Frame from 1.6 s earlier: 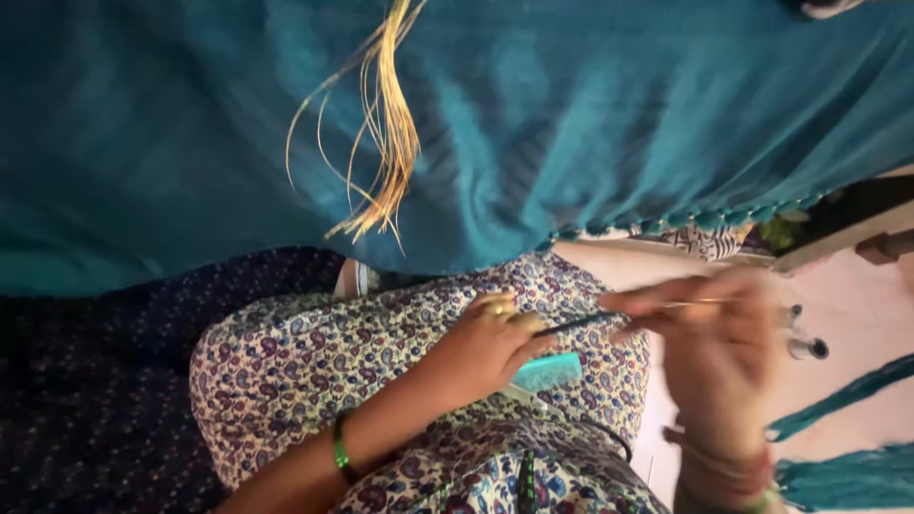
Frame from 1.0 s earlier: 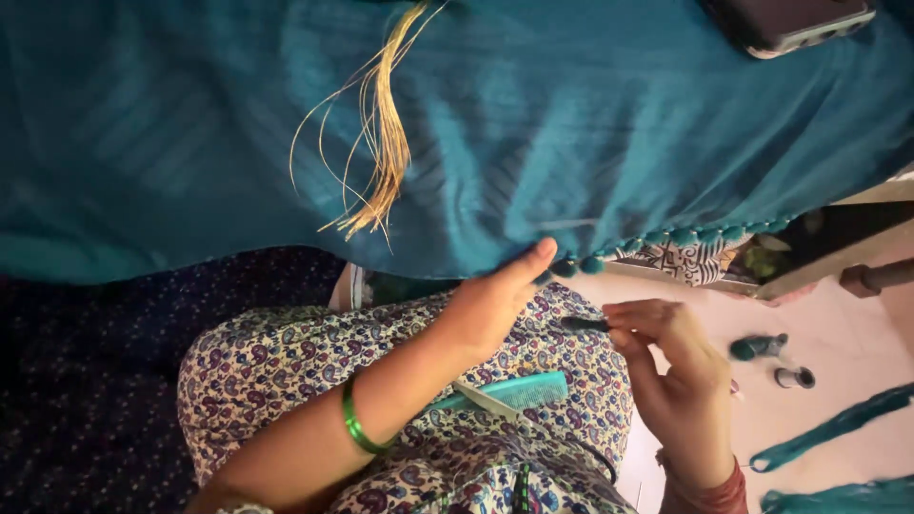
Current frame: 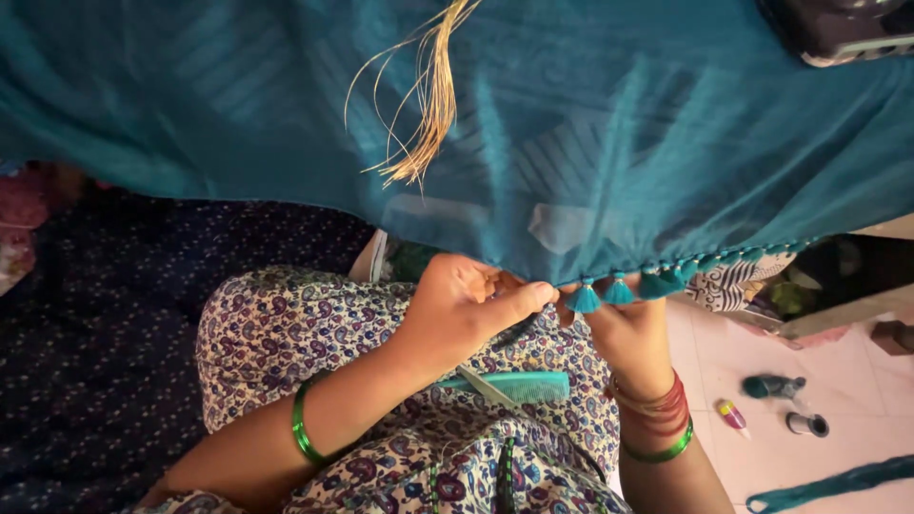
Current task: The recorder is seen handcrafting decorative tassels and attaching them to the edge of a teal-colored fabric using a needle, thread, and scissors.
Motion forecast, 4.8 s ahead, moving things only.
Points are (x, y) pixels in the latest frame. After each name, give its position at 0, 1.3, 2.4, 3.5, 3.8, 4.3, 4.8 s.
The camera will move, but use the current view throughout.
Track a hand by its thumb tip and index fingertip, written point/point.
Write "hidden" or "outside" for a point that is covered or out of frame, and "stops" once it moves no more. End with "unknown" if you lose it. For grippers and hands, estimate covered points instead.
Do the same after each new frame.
teal fabric with tasselled edge: (486, 128) (490, 131) (506, 143) (520, 130) (529, 134) (521, 137) (532, 145)
teal thread bundle: (517, 328) hidden (542, 311) (572, 296) (581, 296) (578, 304) (581, 311)
left hand: (542, 298)/(551, 292) (540, 288)/(550, 294) (545, 251)/(555, 312) (567, 279)/(578, 314) (570, 280)/(590, 297) (552, 302)/(530, 334) (575, 291)/(594, 308)
right hand: (575, 291)/(567, 289) (570, 292)/(562, 283) (562, 300)/(562, 292) (633, 270)/(657, 280) (641, 288)/(634, 299) (629, 264)/(626, 272) (663, 275)/(663, 284)

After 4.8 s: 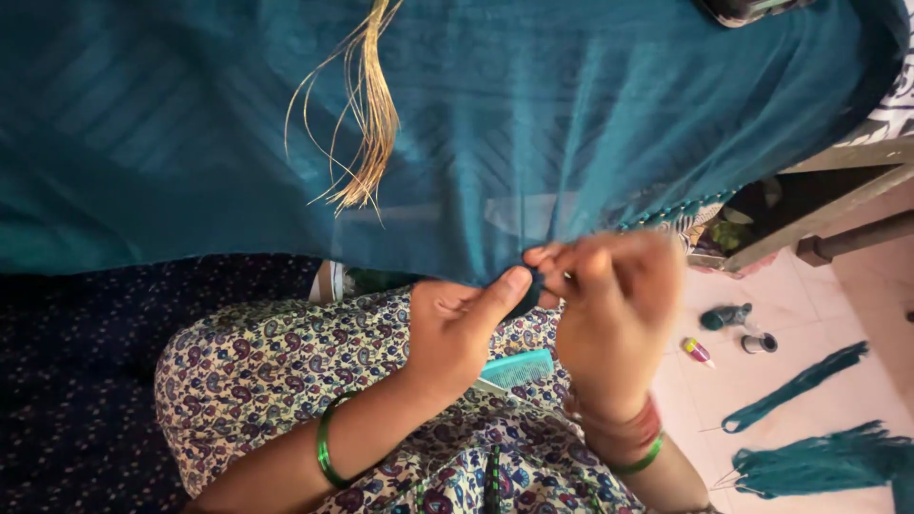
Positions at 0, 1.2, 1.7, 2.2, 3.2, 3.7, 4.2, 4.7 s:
teal fabric with tasselled edge: (450, 136) (442, 120) (460, 106) (457, 109) (427, 143) (421, 174) (415, 167) (443, 125)
teal thread bundle: (527, 293) (520, 319) (504, 275) (498, 269) (488, 257) (476, 269) (482, 278) (458, 316)
turquoise plastic comb: (513, 370) (513, 370) (513, 370) (513, 370) (513, 370) (456, 383) (544, 354) (589, 301)
left hand: (517, 274)/(540, 287) (517, 251)/(544, 261) (497, 241)/(502, 277) (507, 279)/(514, 256) (482, 251)/(483, 241) (504, 245)/(493, 256) (504, 248)/(493, 262) (505, 250)/(506, 259)
right hand: (596, 244)/(598, 252) (598, 229)/(598, 232) outside/(880, 154) unknown

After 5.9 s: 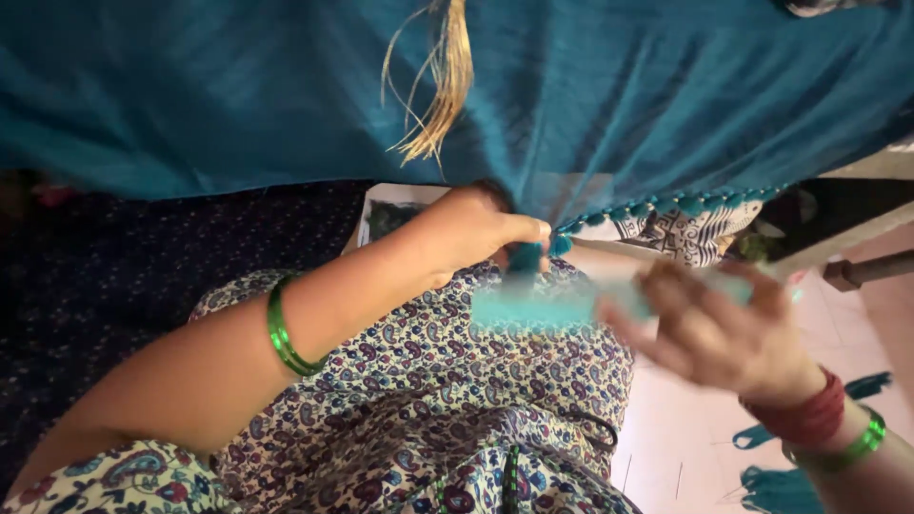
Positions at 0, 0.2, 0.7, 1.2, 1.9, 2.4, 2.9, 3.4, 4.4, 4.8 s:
teal fabric with tasselled edge: (493, 93) (495, 91) (504, 99) (515, 107) (511, 108) (495, 115) (511, 111) (527, 107) (490, 94) (495, 111)
teal thread bundle: (523, 267) (506, 292) (531, 281) (525, 319) (546, 277) (543, 264) (544, 294) (535, 290) (549, 268) (532, 292)
turquoise plastic comb: (607, 303) (610, 290) (487, 380) (498, 380) stops
left hand: (543, 231)/(542, 242) (546, 233)/(544, 244) (540, 262)/(549, 267) (544, 293)/(530, 279) (551, 282)/(540, 267) (544, 274)/(536, 264) (558, 266)/(558, 279) (566, 260)/(565, 260) (552, 255)/(562, 259) (539, 247)/(552, 247)
right hand: (627, 330)/(594, 315) (637, 304)/(601, 277) (530, 405)/(511, 380) (567, 259)/(553, 264) (563, 256)/(552, 247) (574, 256)/(542, 240) (566, 271)/(545, 274) (660, 204)/(660, 205) (574, 326)/(569, 315) (868, 331)/(854, 327)

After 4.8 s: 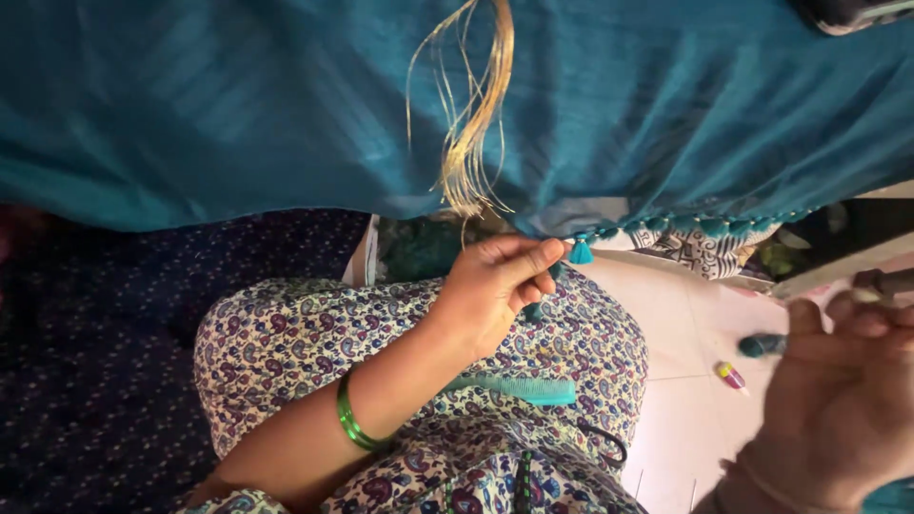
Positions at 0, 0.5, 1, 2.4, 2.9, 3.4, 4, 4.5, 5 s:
teal fabric with tasselled edge: (500, 111) (522, 118) (516, 121) (519, 88) (523, 89) (499, 97) (495, 95) (511, 97) (518, 102)
teal thread bundle: (541, 297) (570, 287) (568, 282) (542, 245) (506, 295) (539, 262) (546, 265) (497, 265) (511, 265)
single gold thread strand: (564, 303) (567, 305) (560, 300) hidden (562, 271) (558, 255) (549, 266) stops
left hand: (548, 250)/(561, 250) (569, 266)/(580, 267) (562, 257)/(576, 264) (530, 255)/(533, 241) (539, 260)/(546, 257) (534, 263)/(540, 261) (532, 271)/(539, 265) (531, 268)/(528, 252) (540, 264)/(536, 255)
right hand: (896, 334)/(881, 331) (564, 322)/(591, 305) (563, 318)/(576, 295) (538, 221)/(531, 213) (660, 387)/(634, 356) unknown

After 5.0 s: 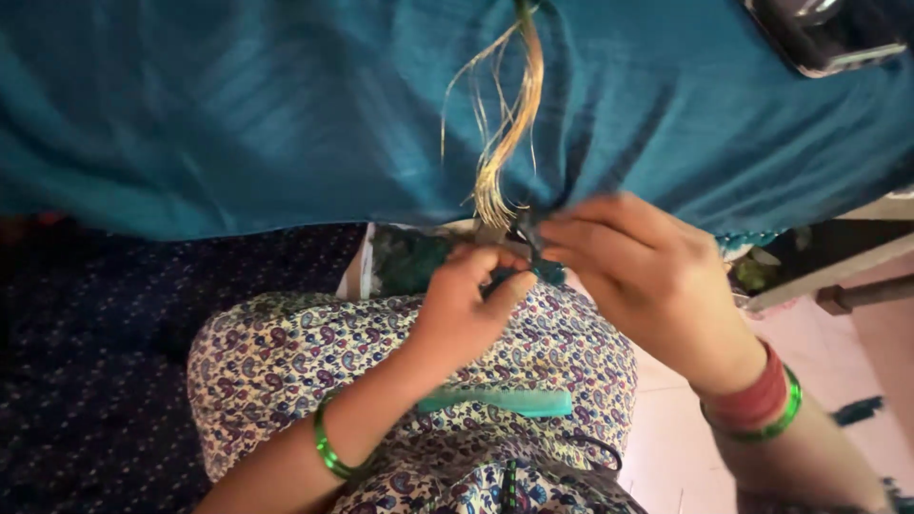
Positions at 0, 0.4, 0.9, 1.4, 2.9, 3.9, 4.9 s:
teal fabric with tasselled edge: (507, 121) (501, 123) (509, 118) (490, 124) (486, 122) (478, 115) (491, 120)
teal thread bundle: (500, 280) (526, 274) (516, 279) (505, 284) (494, 290) (495, 280) (557, 284)
single gold thread strand: (537, 275) (537, 273) (542, 274) (546, 275) hidden hidden (558, 299)
left hand: (528, 278)/(524, 270) (516, 283)/(521, 270) (515, 276)/(527, 260) (539, 279)/(533, 269) (537, 291)/(532, 278) (524, 280)/(519, 274) (557, 329)/(556, 309)
right hand: (551, 256)/(546, 233) (566, 296)/(561, 283) (536, 245)/(520, 235) (562, 271)/(561, 271) (551, 269)/(556, 265) (543, 270)/(538, 253) (567, 310)/(568, 301)

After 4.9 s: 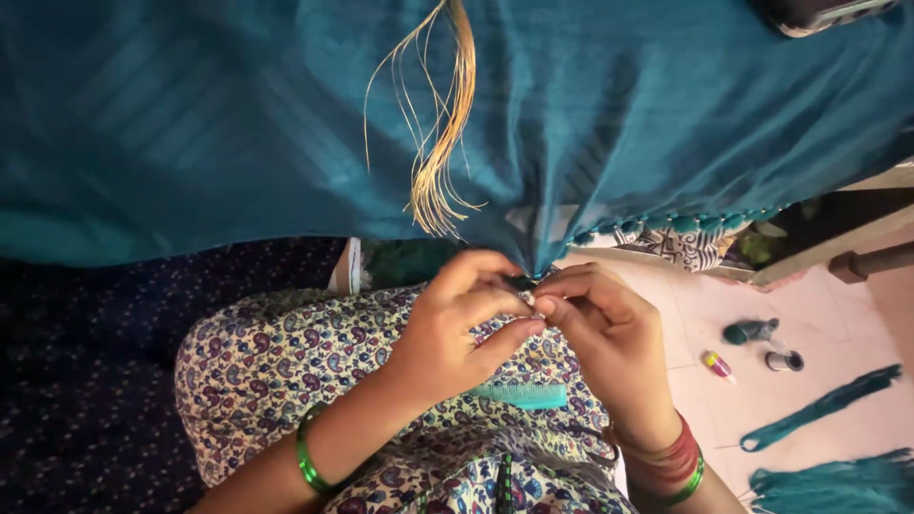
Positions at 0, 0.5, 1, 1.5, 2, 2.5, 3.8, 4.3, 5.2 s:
teal thread bundle: (518, 284) (482, 314) (482, 314) (482, 314) (482, 314) (482, 314) (482, 314) (482, 314) (498, 271)
single gold thread strand: (531, 297) (519, 282) (509, 274) (531, 280) (527, 273) (522, 266) (526, 284) (540, 282) (504, 264)
left hand: (530, 328)/(526, 308) (496, 296)/(499, 276) (491, 262)/(479, 265) (524, 291)/(523, 275) (494, 285)/(497, 279) (515, 293)/(510, 286) (513, 300)/(508, 291) (506, 280)/(493, 278) (496, 293)/(493, 289)
right hand: (542, 307)/(543, 298) (540, 288)/(542, 278) (541, 287)/(524, 282) (541, 296)/(540, 285) (516, 284)/(510, 272) (547, 293)/(536, 275) (553, 290)/(548, 278) (574, 285)/(582, 282) (530, 393)/(521, 383)

